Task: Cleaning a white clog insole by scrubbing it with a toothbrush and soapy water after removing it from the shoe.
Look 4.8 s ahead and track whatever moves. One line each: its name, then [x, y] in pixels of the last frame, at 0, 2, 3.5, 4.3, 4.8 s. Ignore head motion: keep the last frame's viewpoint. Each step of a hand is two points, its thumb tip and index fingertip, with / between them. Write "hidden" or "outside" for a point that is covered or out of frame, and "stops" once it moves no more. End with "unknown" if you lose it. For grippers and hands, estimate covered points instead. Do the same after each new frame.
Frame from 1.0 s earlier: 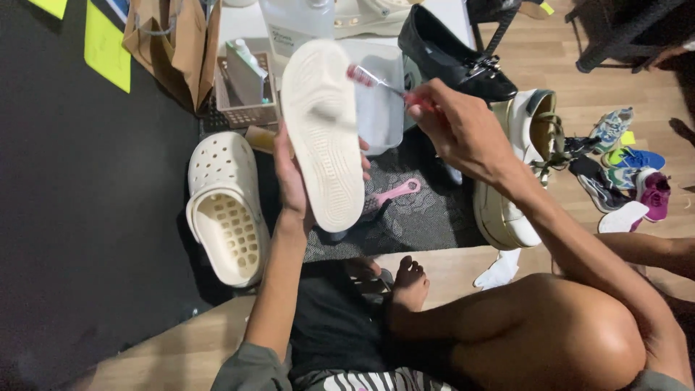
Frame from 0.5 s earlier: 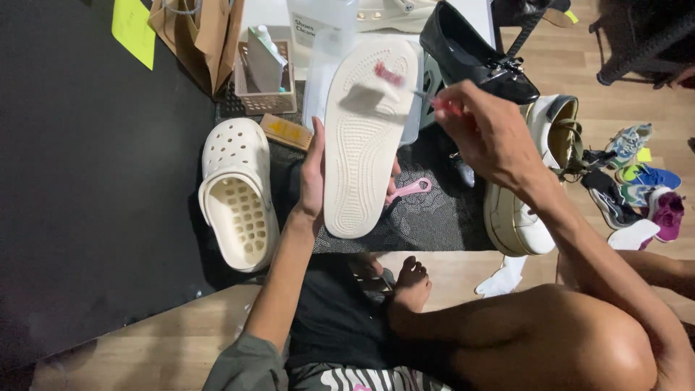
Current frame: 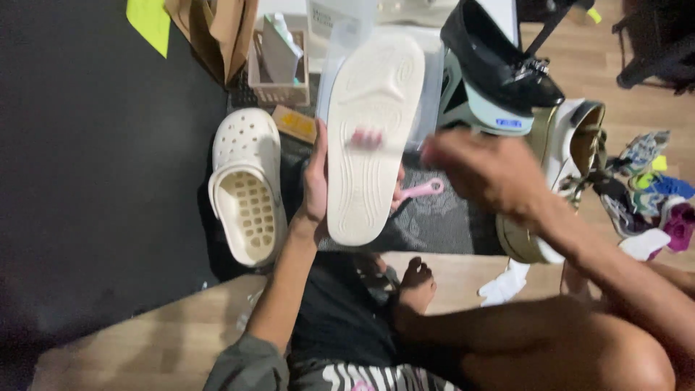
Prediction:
white clog insole: [370, 137] [362, 134] [339, 129] [363, 141] [386, 163]
red and clear toothbrush: [415, 148] [446, 135] [405, 207] [397, 197] [410, 170]
left hand: [310, 121]/[390, 139] [303, 143]/[374, 124] [290, 133]/[350, 104] [312, 137]/[371, 118] [330, 159]/[365, 140]
right hand: [448, 155]/[434, 144] [483, 136]/[468, 145] [445, 188]/[425, 185] [435, 177]/[420, 169] [447, 157]/[428, 150]

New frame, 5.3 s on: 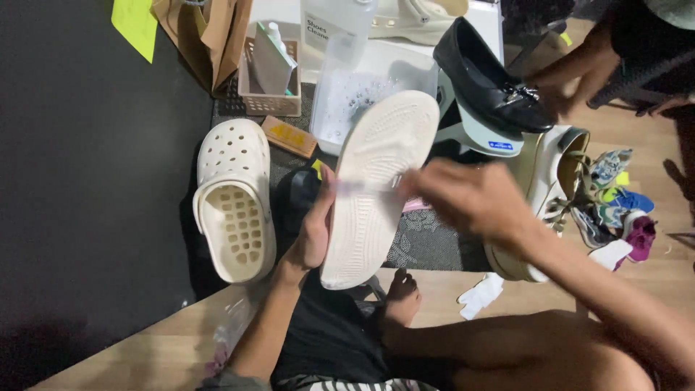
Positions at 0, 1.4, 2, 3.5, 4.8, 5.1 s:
white clog insole: [376, 187] [312, 179] [309, 180] [357, 146] [356, 152] [363, 156]
red and clear toothbrush: [396, 188] [417, 90] [385, 125] [391, 173] [388, 168] [419, 122]
left hand: [324, 179]/[354, 158] [261, 172]/[322, 152] [258, 174]/[321, 156] [305, 137]/[360, 129] [295, 143]/[343, 130] [300, 151]/[359, 141]
right hand: [429, 178]/[413, 173] [423, 94]/[433, 88] [390, 119]/[393, 115] [419, 173]/[411, 173] [420, 168]/[410, 155] [429, 146]/[430, 147]

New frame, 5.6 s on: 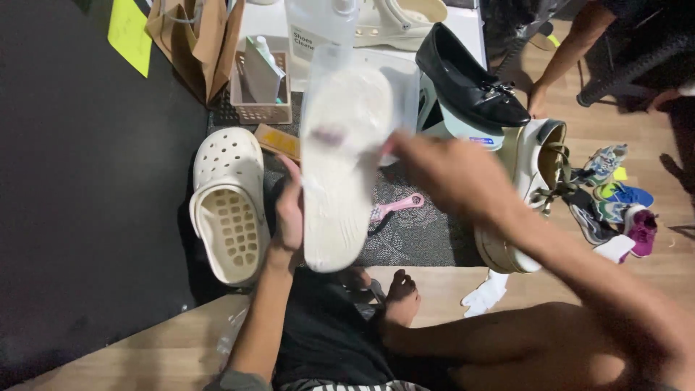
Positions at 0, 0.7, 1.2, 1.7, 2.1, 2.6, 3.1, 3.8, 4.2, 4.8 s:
white clog insole: [342, 167] [366, 175] [362, 182] [352, 164] [347, 173] [346, 183] [344, 171] [352, 180] [354, 174] [344, 161]
red and clear toothbrush: [380, 146] [421, 103] [400, 142] [377, 181] [421, 121] [438, 133] [392, 240] [431, 156] [390, 251] [390, 250]
left hand: [280, 163]/[331, 147] [315, 179]/[343, 156] [316, 182]/[341, 164] [289, 168]/[329, 150] [277, 176]/[345, 159] [274, 183]/[361, 175] [272, 198]/[304, 172] [283, 182]/[368, 165] [285, 185]/[342, 158] [277, 176]/[339, 148]
right hand: [406, 159]/[390, 134] [433, 142]/[429, 131] [412, 162]/[406, 147] [408, 173]/[402, 169] [428, 148]/[434, 146] [439, 151]/[443, 180] [426, 219]/[426, 216] [447, 178]/[440, 189] [422, 213]/[427, 216] [423, 221]/[421, 231]

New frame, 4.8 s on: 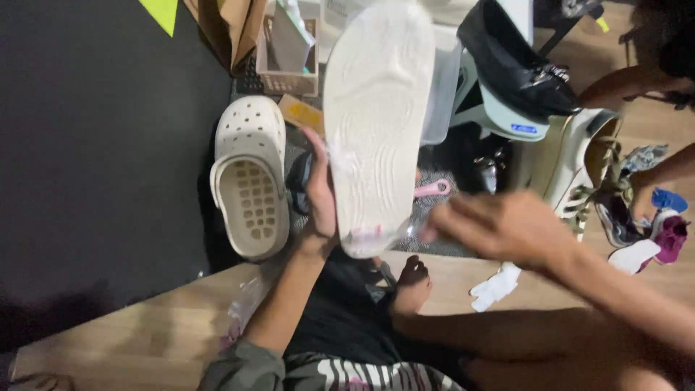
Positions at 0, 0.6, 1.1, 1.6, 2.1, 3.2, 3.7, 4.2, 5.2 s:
white clog insole: [376, 127] [357, 115] [343, 110] [307, 95] [332, 108] [392, 170] [395, 178] [330, 122] [334, 133]
red and clear toothbrush: [415, 227] [445, 168] [447, 171] [435, 198] [435, 198] [470, 144] [455, 126] [473, 27] [431, 96]
left hand: [303, 139]/[371, 113] [295, 124]/[330, 89] [286, 126]/[310, 97] [252, 142]/[256, 93] [353, 131]/[299, 95] [310, 164]/[390, 143] [331, 165]/[389, 153] [266, 125]/[354, 106] [291, 144]/[346, 116]
right hand: [453, 199]/[450, 209] [459, 170]/[468, 209] [460, 186]/[470, 173] [446, 211]/[460, 201] [455, 194]/[453, 192] [492, 153]/[489, 149] [464, 149]/[466, 143] [478, 51]/[483, 42] [435, 99]/[439, 96]

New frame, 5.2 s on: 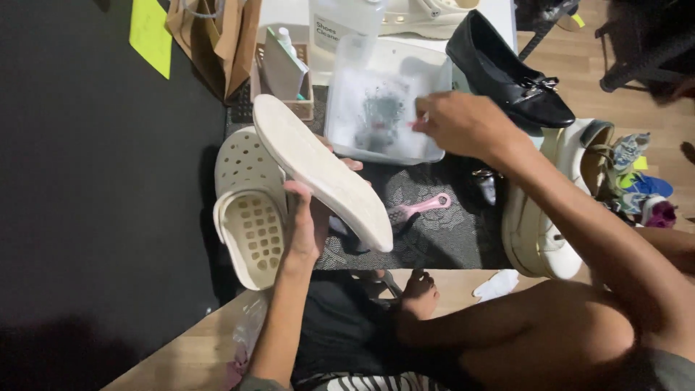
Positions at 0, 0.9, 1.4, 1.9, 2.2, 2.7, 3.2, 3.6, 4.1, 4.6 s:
white clog insole: [323, 172] [360, 157] [385, 168] [372, 180] [382, 186] [347, 149] [355, 179] [343, 176] [367, 200] [357, 164]
red and clear toothbrush: [415, 125] [422, 130] [449, 124] [450, 105] [452, 98] [386, 201] [418, 173] [395, 238] [425, 182] [407, 229]
left hand: [281, 188]/[333, 152] [305, 136]/[376, 144] [318, 150]/[385, 147] [308, 160]/[371, 150] [324, 162]/[391, 151] [296, 144]/[353, 133] [284, 166]/[358, 166] [284, 168]/[347, 152] [289, 183]/[380, 193] [302, 164]/[371, 156]
right hand: [418, 128]/[422, 124] [439, 142]/[437, 125] [462, 146]/[450, 138] [461, 148]/[452, 136] [459, 155]/[453, 136] [418, 206]/[397, 204] [446, 200]/[430, 192] [443, 234]/[421, 231] [454, 208]/[433, 195] [438, 220]/[428, 217]

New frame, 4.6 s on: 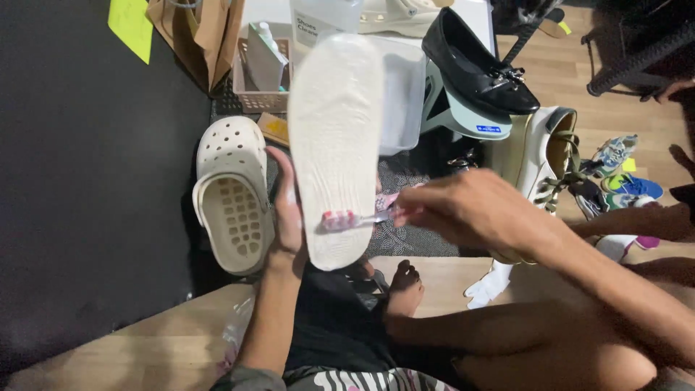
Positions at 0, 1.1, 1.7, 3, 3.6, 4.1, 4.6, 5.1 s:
white clog insole: [336, 150] [340, 160] [355, 161] [349, 148] [360, 174] [353, 172] [359, 162] [350, 156]
red and clear toothbrush: [387, 215] [390, 204] [388, 223] [413, 158] [429, 149] [404, 197] [384, 229] [391, 249]
left hand: [280, 149]/[351, 144] [281, 157]/[360, 152] [284, 157]/[347, 139] [275, 162]/[339, 129] [277, 186]/[346, 161] [287, 177]/[336, 149] [278, 168]/[349, 138] [281, 168]/[316, 130]
right hand: [417, 206]/[407, 203] [413, 198]/[411, 201] [410, 215]/[414, 216] [428, 186]/[421, 182] [445, 168]/[432, 168] [435, 184]/[432, 175] [421, 200]/[421, 203] [428, 212]/[432, 215]

